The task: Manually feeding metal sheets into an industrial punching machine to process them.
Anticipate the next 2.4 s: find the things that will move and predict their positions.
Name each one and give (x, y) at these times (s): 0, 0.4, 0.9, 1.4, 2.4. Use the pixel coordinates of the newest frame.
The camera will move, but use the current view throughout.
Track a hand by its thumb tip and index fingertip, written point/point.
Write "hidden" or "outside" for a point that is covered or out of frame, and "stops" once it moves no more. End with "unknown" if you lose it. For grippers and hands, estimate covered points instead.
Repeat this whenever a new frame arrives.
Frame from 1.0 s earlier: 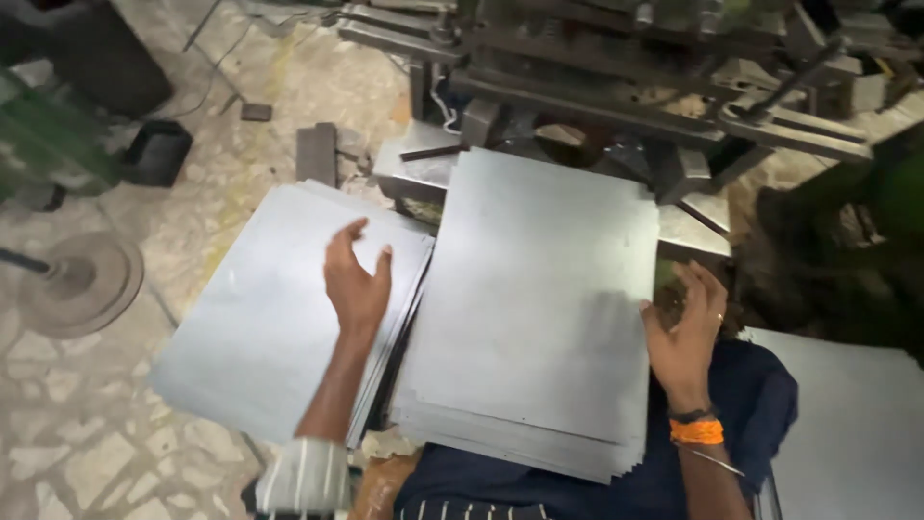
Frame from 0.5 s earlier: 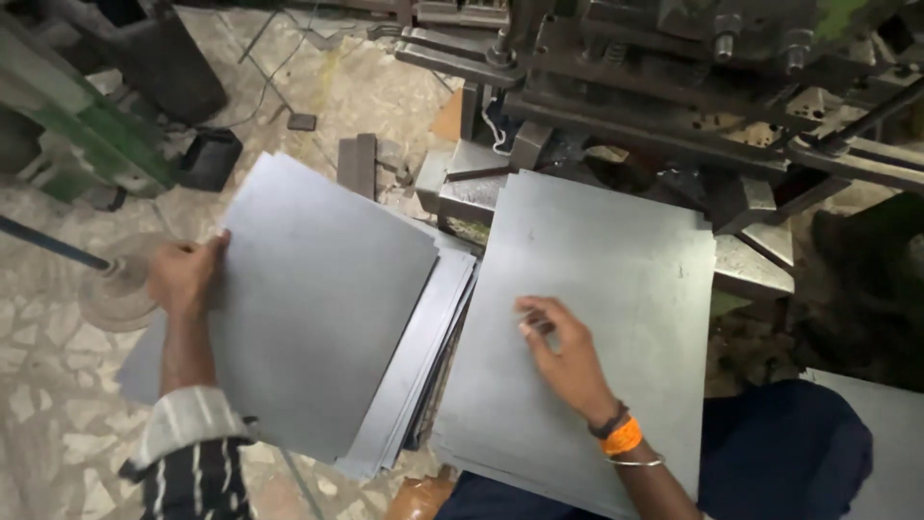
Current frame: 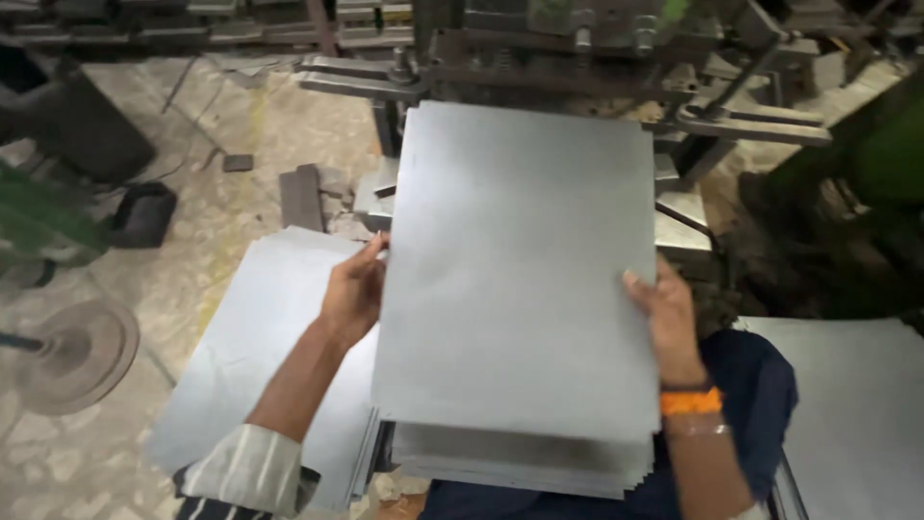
grey metal sheet with notched corners: (523, 269) (572, 229) (564, 200) (548, 184) (542, 193)
left hand: (377, 238)/(395, 236) (482, 247)/(470, 220) (456, 191)/(455, 181) (467, 193)/(453, 183) (458, 199)/(443, 183)
right hand: (626, 272)/(631, 247) (662, 198)/(678, 225) (645, 175)/(654, 164) (651, 163)/(647, 159) (634, 179)/(640, 162)

